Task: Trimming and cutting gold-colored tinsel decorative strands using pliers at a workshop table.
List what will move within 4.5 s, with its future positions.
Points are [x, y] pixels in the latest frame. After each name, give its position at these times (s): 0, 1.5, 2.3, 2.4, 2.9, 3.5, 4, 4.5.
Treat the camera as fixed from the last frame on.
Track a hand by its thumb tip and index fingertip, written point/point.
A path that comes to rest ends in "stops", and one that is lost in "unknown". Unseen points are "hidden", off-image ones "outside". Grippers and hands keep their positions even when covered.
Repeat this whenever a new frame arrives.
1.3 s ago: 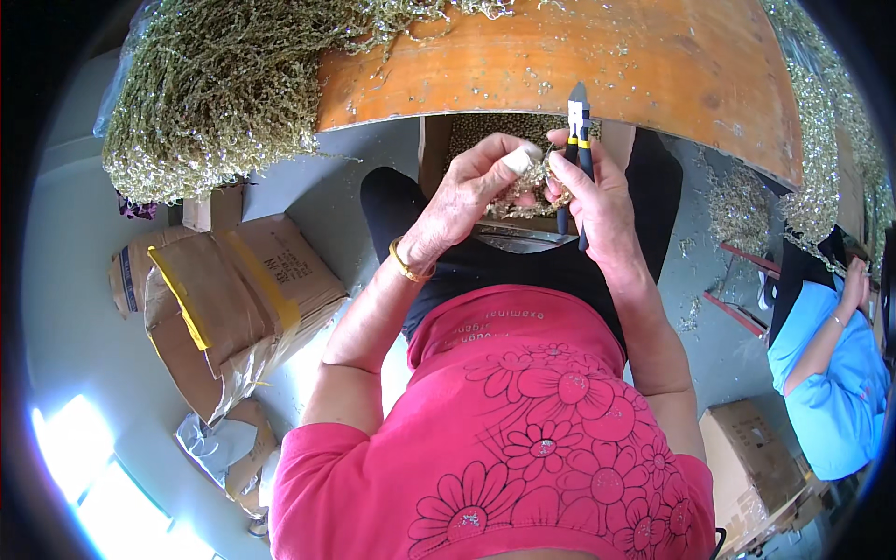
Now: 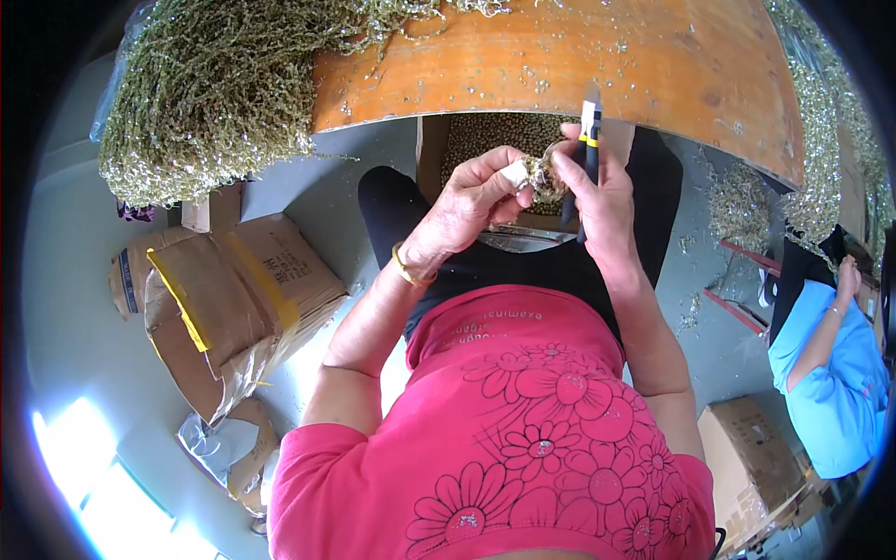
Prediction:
black and yellow cutting pliers: [589, 140] [570, 149] [575, 145] [575, 145] [573, 146] [586, 145] [577, 146] [577, 148]
gold tinsel strand bundle: [543, 175] [531, 151] [532, 152] [531, 151] [530, 159] [534, 152] [533, 158] [533, 165]
left hand: [523, 171]/[536, 178] [517, 161]/[523, 156] [518, 158]/[520, 157] [521, 159]/[524, 155] [522, 165]/[522, 164] [511, 145]/[512, 143] [530, 163]/[530, 157] [529, 164]/[529, 161]
right hand: [560, 159]/[566, 131] [532, 162]/[547, 136] [540, 161]/[552, 132] [541, 161]/[553, 132] [539, 163]/[550, 136] [554, 157]/[562, 134] [547, 159]/[555, 133] [546, 162]/[555, 137]

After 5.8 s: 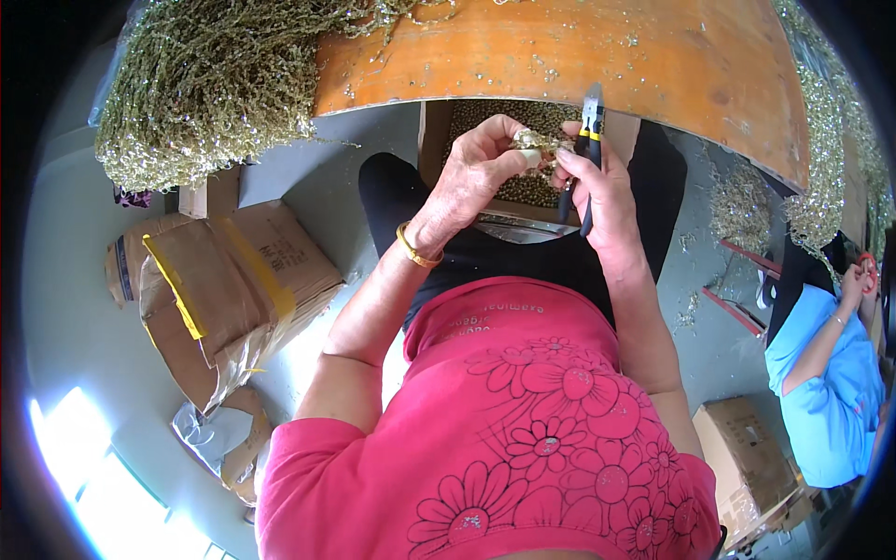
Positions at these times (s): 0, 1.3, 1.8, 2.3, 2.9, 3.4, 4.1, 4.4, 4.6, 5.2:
black and yellow cutting pliers: [589, 136] [583, 151] [591, 145] [595, 141] [590, 149] [605, 147] [601, 151] [601, 155] [613, 150] [585, 149]
gold tinsel strand bundle: [542, 147] [544, 151] [546, 158] [551, 159] [542, 150] [549, 150] [549, 160] [544, 157] [555, 152] [534, 166]
left hand: [531, 153]/[529, 146] [528, 150]/[537, 140] [542, 156]/[540, 151] [538, 152]/[553, 155] [530, 143]/[541, 146] [544, 143]/[546, 145] [529, 143]/[534, 144] [530, 133]/[534, 130] [540, 147]/[541, 146] [511, 129]/[527, 131]
right hand: [563, 154]/[562, 131] [555, 159]/[565, 129] [561, 161]/[569, 136] [565, 156]/[568, 131] [555, 163]/[566, 135] [569, 162]/[577, 138] [580, 159]/[575, 144] [568, 168]/[573, 152] [587, 154]/[599, 139] [570, 158]/[560, 143]

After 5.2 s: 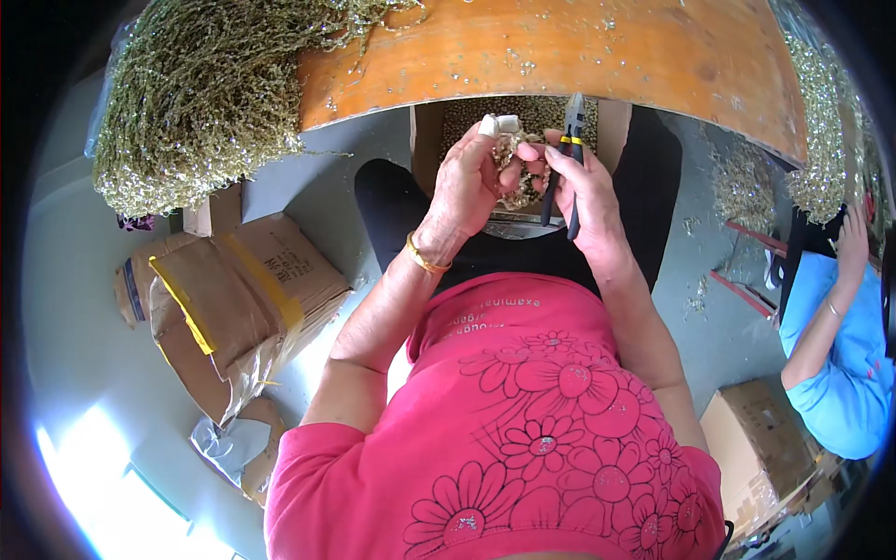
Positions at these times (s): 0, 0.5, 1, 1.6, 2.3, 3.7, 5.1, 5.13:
black and yellow cutting pliers: [571, 140] [591, 131] [583, 144] [574, 142] [664, 59] [613, 24] stops
gold tinsel strand bundle: [521, 161] [534, 150] [527, 142] [509, 143] [497, 133] [545, 82] [528, 56] [524, 57]
left hand: [493, 126]/[511, 126] [532, 162]/[535, 142] [522, 145]/[528, 132] [518, 158]/[520, 125] [500, 150]/[508, 109] [486, 120]/[478, 122] [460, 9]/[450, 51] [456, 5]/[439, 49]
right hand: [557, 150]/[546, 135] [572, 138]/[568, 120] [575, 146]/[557, 129] [578, 147]/[543, 133] [633, 70]/[646, 40] [617, 70]/[583, 57] [605, 55]/[637, 6] [599, 60]/[625, 7]

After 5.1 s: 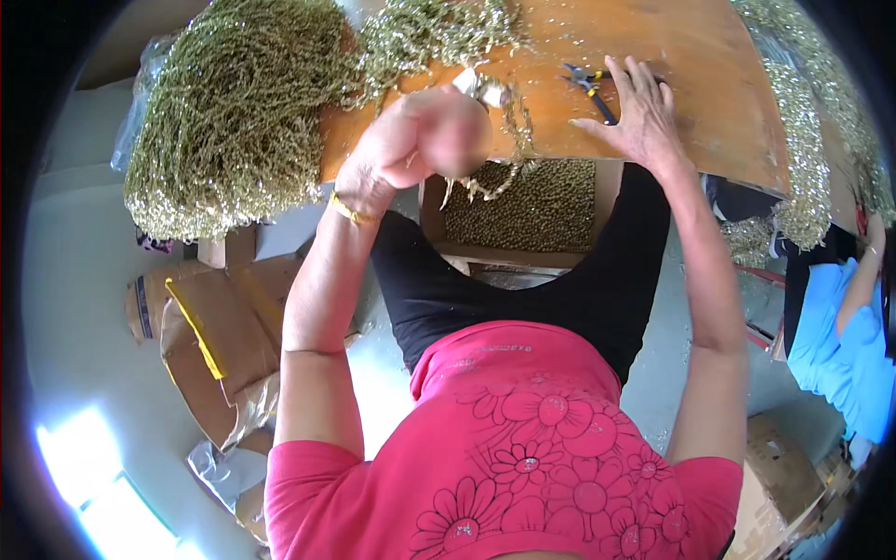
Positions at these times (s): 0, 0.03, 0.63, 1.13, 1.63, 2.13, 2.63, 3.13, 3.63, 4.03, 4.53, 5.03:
black and yellow cutting pliers: [595, 85] [595, 85] [651, 102] [521, 191] [510, 191] [621, 149] [647, 99] [647, 99] [647, 99] [647, 99] [647, 99] [637, 148]
gold tinsel strand bundle: [515, 126] [513, 127] [499, 128] [497, 114] [501, 119] [483, 146] [488, 124] [475, 110] [669, 81] [703, 84] [701, 63] [701, 63]
left hand: [458, 84]/[450, 124] [455, 79]/[441, 121] [429, 69]/[422, 99] [440, 78]/[434, 100] [446, 81]/[437, 103] [421, 94]/[441, 113] [460, 67]/[460, 98] [362, 31]/[362, 44] outside [605, 13]/[614, 2] [483, 240]/[491, 228] [506, 9]/outside
right hand: [592, 113]/[618, 62] [587, 118]/[609, 64] [630, 129]/[633, 112] [537, 212]/[540, 170] [525, 207]/[525, 185] [608, 169]/[631, 146] [499, 154]/[503, 87] [562, 199]/[542, 210] [738, 215]/[720, 210] [752, 191]/[756, 181] [640, 149]/[668, 94] [657, 168]/[622, 160]

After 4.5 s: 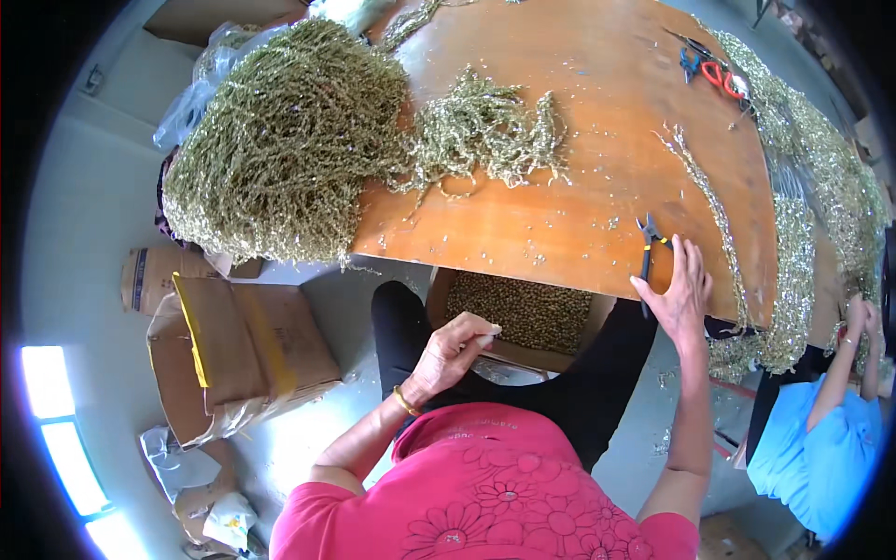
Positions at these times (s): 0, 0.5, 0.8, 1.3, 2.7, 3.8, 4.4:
black and yellow cutting pliers: [655, 245] [639, 289] [623, 331] [474, 147] [576, 255] [535, 269] [568, 274]
gold tinsel strand bundle: hidden [554, 120] [537, 154] [506, 254] [531, 319] hidden [536, 335]
left hand: [488, 341]/[497, 333] [560, 131]/[548, 115] [595, 172]/[596, 158] [529, 332]/[535, 319] [518, 321]/[520, 314] [531, 330]/[532, 304] [525, 332]/[535, 313]
right hand: [643, 282]/[680, 235] [652, 306]/[624, 293] [610, 358]/[601, 333] [484, 164]/[490, 142] [549, 291]/[546, 262] [530, 281]/[548, 260] [543, 299]/[551, 272]

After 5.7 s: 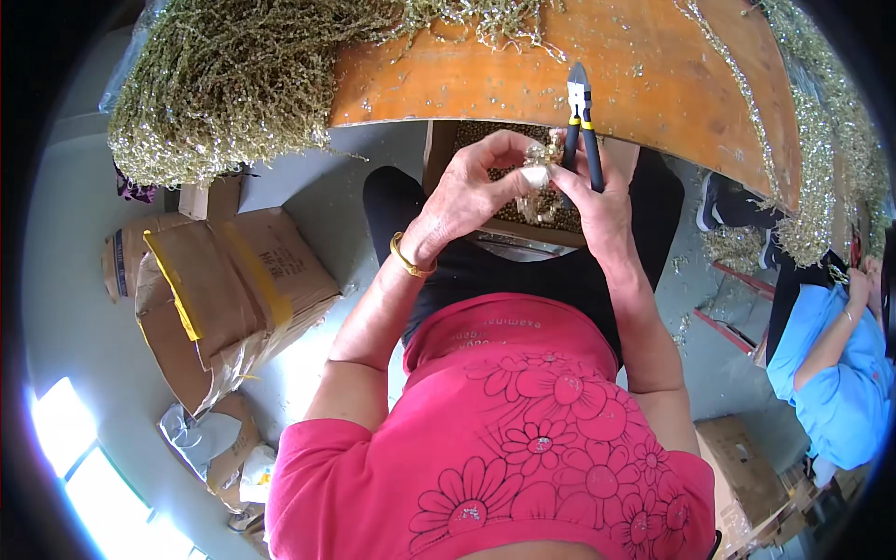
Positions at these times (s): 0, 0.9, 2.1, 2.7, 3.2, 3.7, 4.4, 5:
black and yellow cutting pliers: [581, 123] [582, 115] [575, 103] [575, 104] [564, 111] [563, 108] [547, 119] [562, 113]
gold tinsel strand bundle: [540, 175] [545, 167] [545, 172] [538, 162] [539, 157] [533, 171] stops
left hand: [536, 172]/[535, 155] [540, 167]/[543, 165] [533, 145]/[551, 158] [525, 151]/[533, 146] [523, 156]/[529, 159] [511, 159]/[526, 157] [526, 168]/[513, 156] [510, 158]/[525, 160]
right hand: [554, 168]/[556, 140] [558, 165]/[561, 128] [567, 158]/[546, 132] [550, 156]/[555, 122] [552, 162]/[556, 122] [545, 165]/[539, 133] stops

